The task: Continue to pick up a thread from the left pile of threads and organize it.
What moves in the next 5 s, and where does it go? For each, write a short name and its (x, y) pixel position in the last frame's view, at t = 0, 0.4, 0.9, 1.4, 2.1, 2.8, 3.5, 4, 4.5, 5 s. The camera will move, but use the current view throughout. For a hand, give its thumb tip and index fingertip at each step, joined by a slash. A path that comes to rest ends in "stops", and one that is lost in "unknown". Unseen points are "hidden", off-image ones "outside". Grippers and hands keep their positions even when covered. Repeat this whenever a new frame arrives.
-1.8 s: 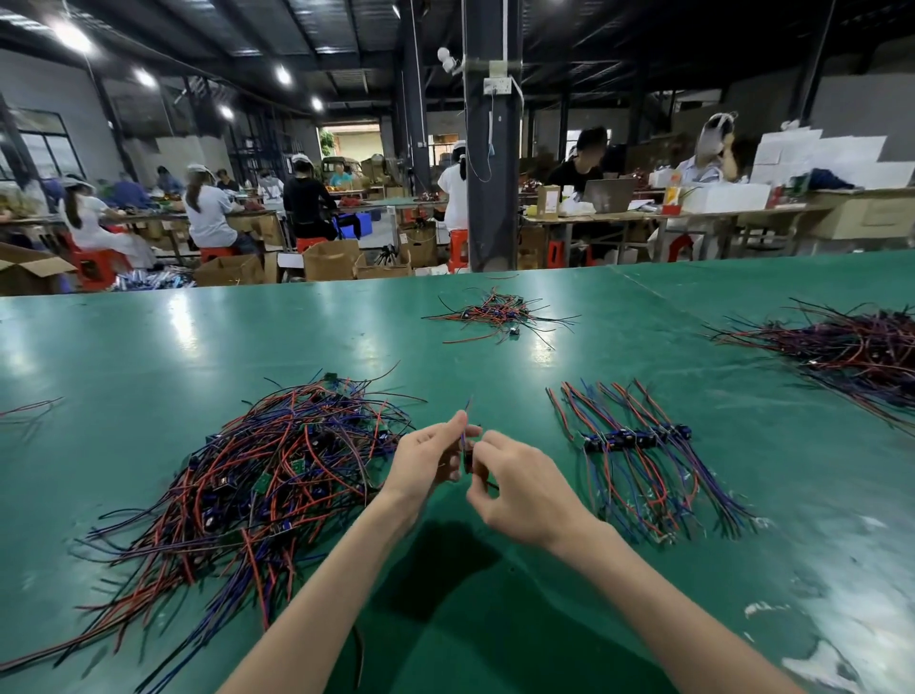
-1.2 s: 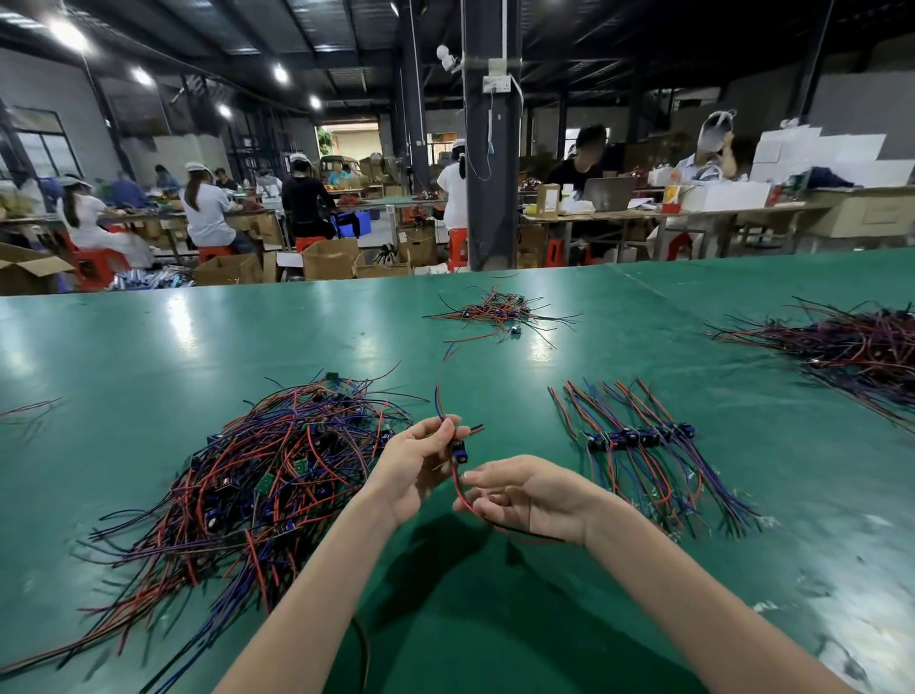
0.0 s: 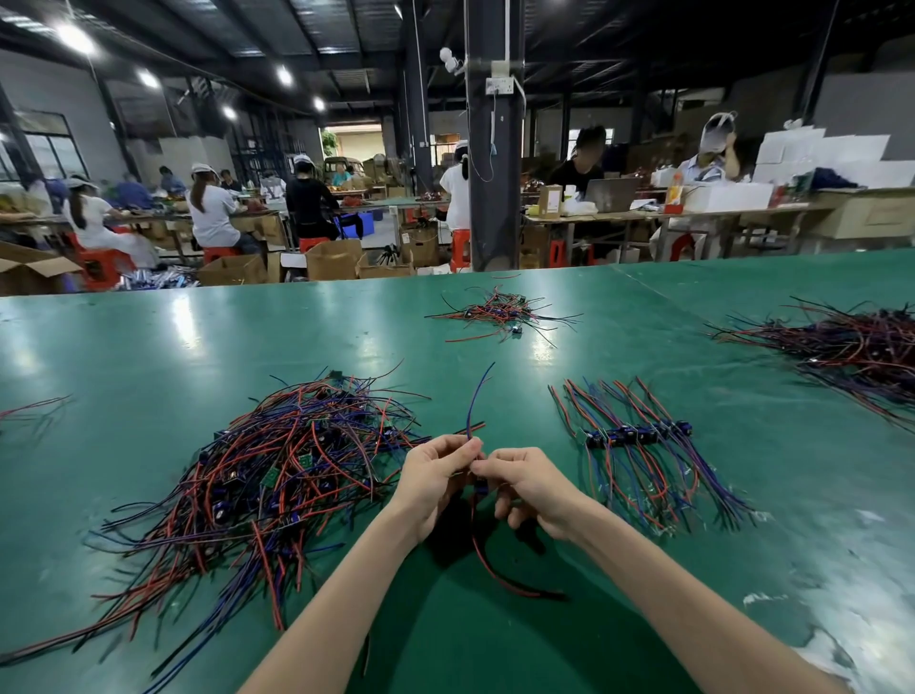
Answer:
small black module with red, blue and black wires: (480, 484) (486, 490) (491, 482) (488, 482) (488, 487) (485, 503) (486, 509) (485, 512) (487, 517) (484, 524)
left hand: (480, 445)/(479, 449) (484, 449)/(480, 456) (490, 432)/(489, 437) (478, 432)/(477, 437) (461, 422)/(459, 428) (442, 416)/(444, 422) (433, 412)/(429, 414) (422, 404)/(424, 409) stops
right hand: (470, 466)/(481, 478) (478, 474)/(477, 480) (482, 465)/(482, 472) (476, 464)/(474, 476) (476, 470)/(474, 488) (473, 489)/(475, 502) (477, 493)/(479, 506) (476, 498)/(479, 511) (478, 503)/(480, 520) (472, 510)/(476, 531)

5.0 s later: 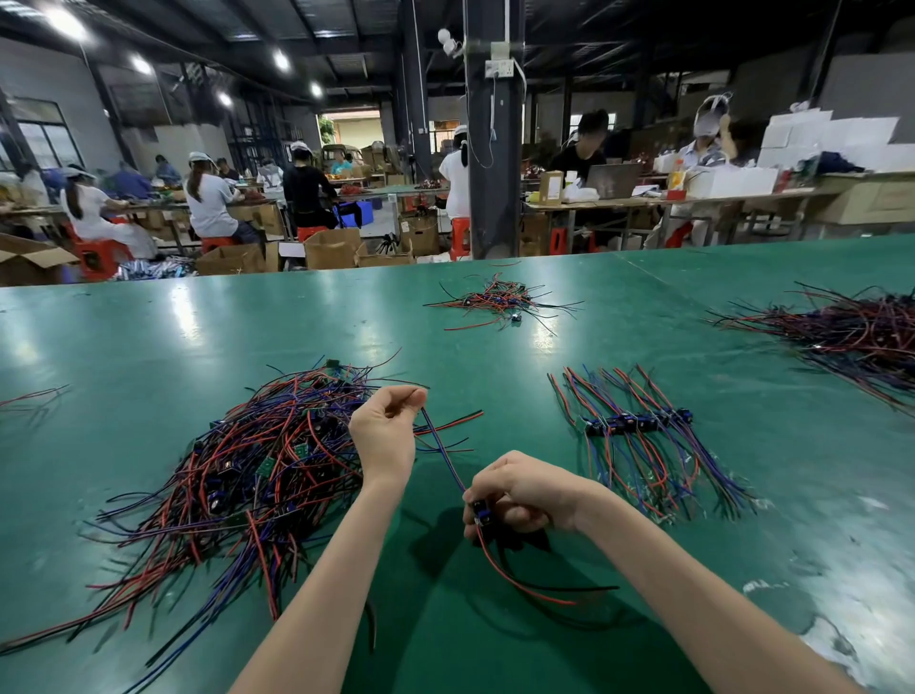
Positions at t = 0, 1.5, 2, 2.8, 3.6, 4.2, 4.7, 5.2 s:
small black module with red, blue and black wires: (482, 512) (486, 521) (486, 519) (496, 452) (472, 425) (473, 433) (469, 428) (457, 422)
left hand: (422, 393)/(424, 391) (437, 395)/(432, 406) (437, 395)/(435, 405) (494, 442)/(505, 448) (475, 429)/(475, 423) (485, 452)/(480, 442) (484, 446)/(478, 444) (473, 439)/(469, 433)
right hand: (469, 498)/(474, 519) (472, 506)/(479, 524) (470, 504)/(477, 520) (488, 431)/(489, 444) (461, 461)/(474, 475) (478, 470)/(483, 483) (471, 486)/(472, 488) (471, 491)/(471, 493)

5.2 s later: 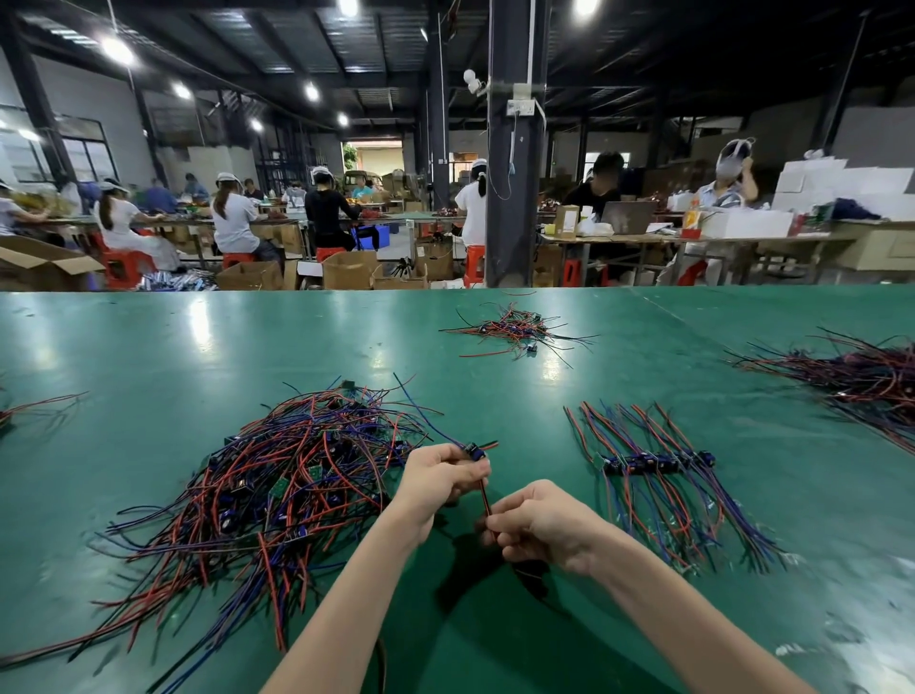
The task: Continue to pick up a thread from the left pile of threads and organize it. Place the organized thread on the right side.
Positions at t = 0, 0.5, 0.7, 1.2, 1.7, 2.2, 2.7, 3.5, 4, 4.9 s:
small black module with red, blue and black wires: (475, 452) (464, 448) (456, 444) (442, 438) (435, 437) (435, 435) (427, 436) (456, 440) (509, 472) (593, 457)
left hand: (489, 471)/(486, 464) (476, 466)/(474, 459) (470, 461)/(467, 454) (458, 456)/(455, 448) (451, 454)/(447, 447) (449, 453)/(446, 446) (439, 455)/(429, 441) (465, 456)/(457, 445) (519, 489)/(505, 469) (423, 469)/(438, 439)
right hand: (486, 526)/(487, 529) (486, 526)/(482, 530) (487, 531)/(483, 536) (482, 541)/(469, 551) (482, 552)/(460, 552) (476, 557)/(452, 550) (504, 549)/(475, 557) (498, 556)/(474, 554) (507, 467)/(518, 491) (595, 459)/(582, 435)

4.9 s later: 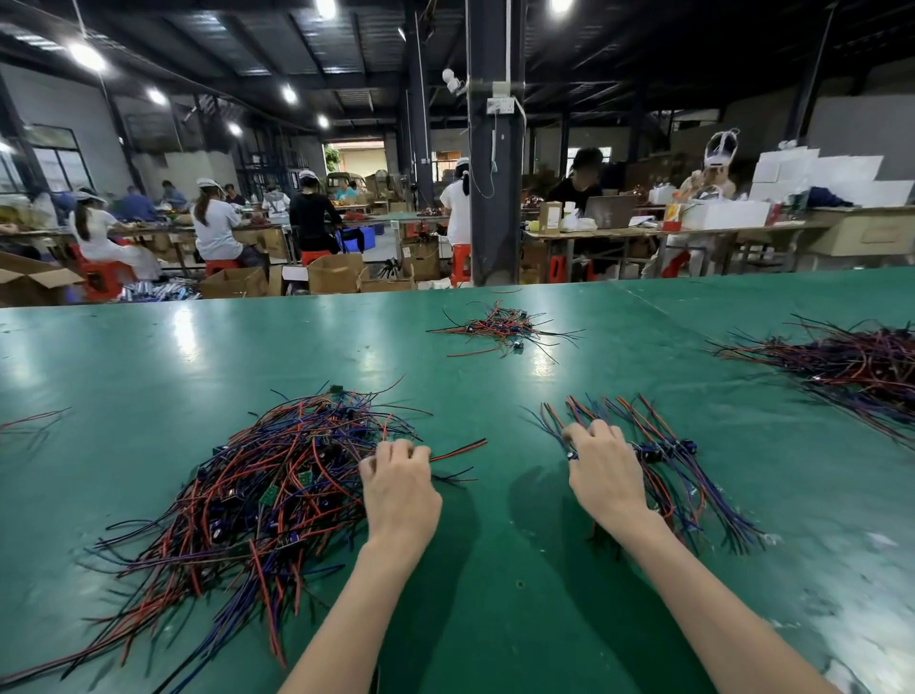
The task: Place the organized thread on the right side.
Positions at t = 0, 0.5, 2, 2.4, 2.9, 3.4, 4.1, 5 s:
small black module with red, blue and black wires: hidden (381, 446) (486, 489) (497, 488) (490, 487) (503, 490) (502, 504) (508, 519)
left hand: (413, 469)/(427, 439) (393, 468)/(395, 462) (472, 470)/(472, 476) (500, 487)/(503, 481) (494, 469)/(501, 476) (508, 483)/(512, 474) (517, 479)/(514, 486) (521, 489)/(512, 504)
right hand: (581, 451)/(568, 428) (566, 463)/(569, 468) (503, 451)/(495, 449) (506, 448)/(501, 448) (487, 473)/(490, 466) (496, 463)/(496, 467) (495, 456)/(502, 462) (510, 443)/(507, 459)

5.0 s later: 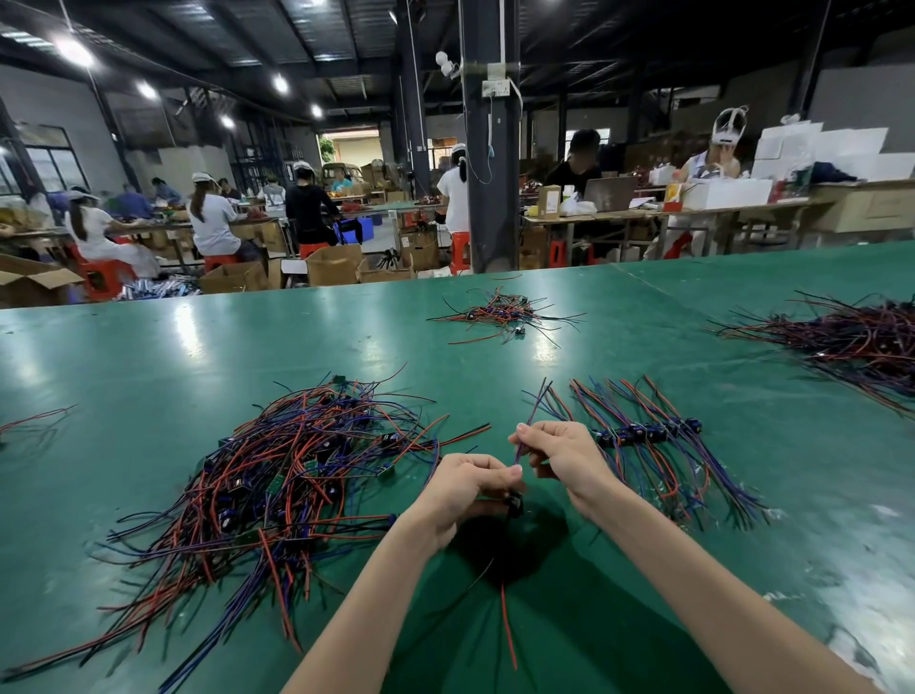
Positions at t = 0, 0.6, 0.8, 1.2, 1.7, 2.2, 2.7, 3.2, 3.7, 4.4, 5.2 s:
small black module with red, blue and black wires: (513, 502) (514, 519) (516, 526) (514, 522) (512, 518) (525, 519) (528, 495) (527, 485) (528, 515) (496, 471) (475, 452)
left hand: (525, 472)/(517, 487) (531, 494)/(519, 508) (528, 495)/(517, 510) (528, 490)/(518, 511) (524, 491)/(508, 503) (538, 494)/(525, 503) (535, 470)/(522, 481) (533, 455)/(528, 464) (545, 488)/(537, 497) (498, 439)/(497, 454) (469, 420)/(469, 440)
right hand: (513, 427)/(511, 444) (543, 405)/(543, 411) (539, 398)/(541, 412) (540, 403)/(539, 413) (544, 401)/(543, 411) (564, 399)/(557, 415) (540, 411)/(538, 430) (551, 392)/(542, 410) (566, 387)/(555, 403) (514, 430)/(513, 445) (468, 488)/(475, 490)

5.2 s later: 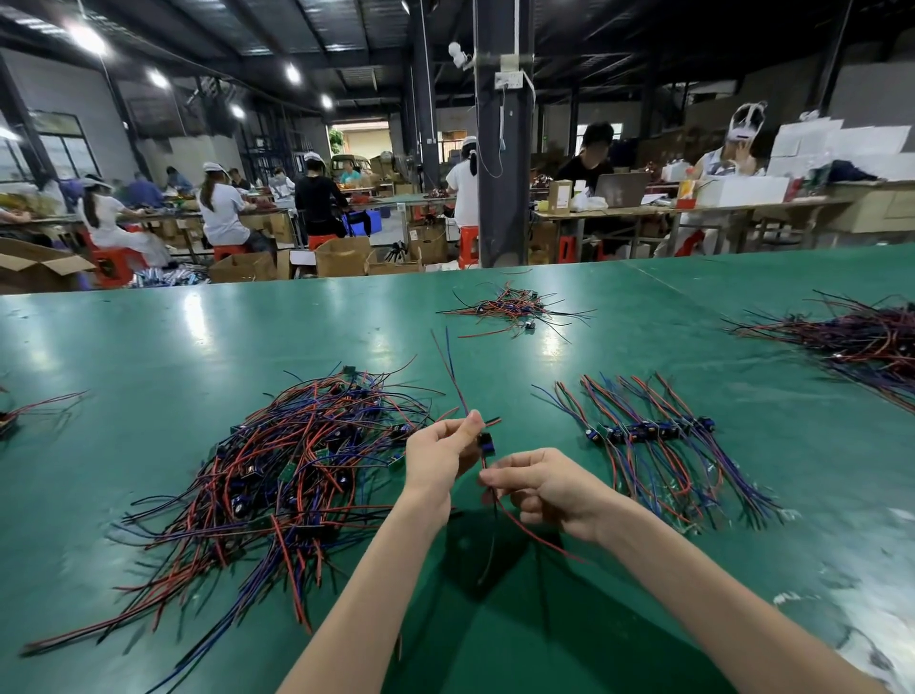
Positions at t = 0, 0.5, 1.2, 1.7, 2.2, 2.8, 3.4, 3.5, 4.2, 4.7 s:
small black module with red, blue and black wires: (486, 445) (497, 439) (493, 426) (471, 418) (455, 419) (454, 422) (447, 419) (452, 419) (465, 424) (521, 441)
left hand: (481, 413)/(480, 433) (512, 451)/(511, 464) (506, 448)/(509, 462) (482, 433)/(488, 450) (461, 431)/(466, 446) (458, 433)/(464, 450) (452, 435)/(458, 449) (457, 434)/(463, 448) (467, 438)/(477, 446) (533, 465)/(538, 477)
right hand: (480, 480)/(486, 483) (495, 477)/(489, 475) (497, 468)/(493, 477) (481, 489)/(487, 495) (469, 521)/(469, 523) (464, 523)/(463, 532) (474, 530)/(464, 523) (473, 532)/(467, 530) (474, 520)/(474, 526) (515, 444)/(522, 456)

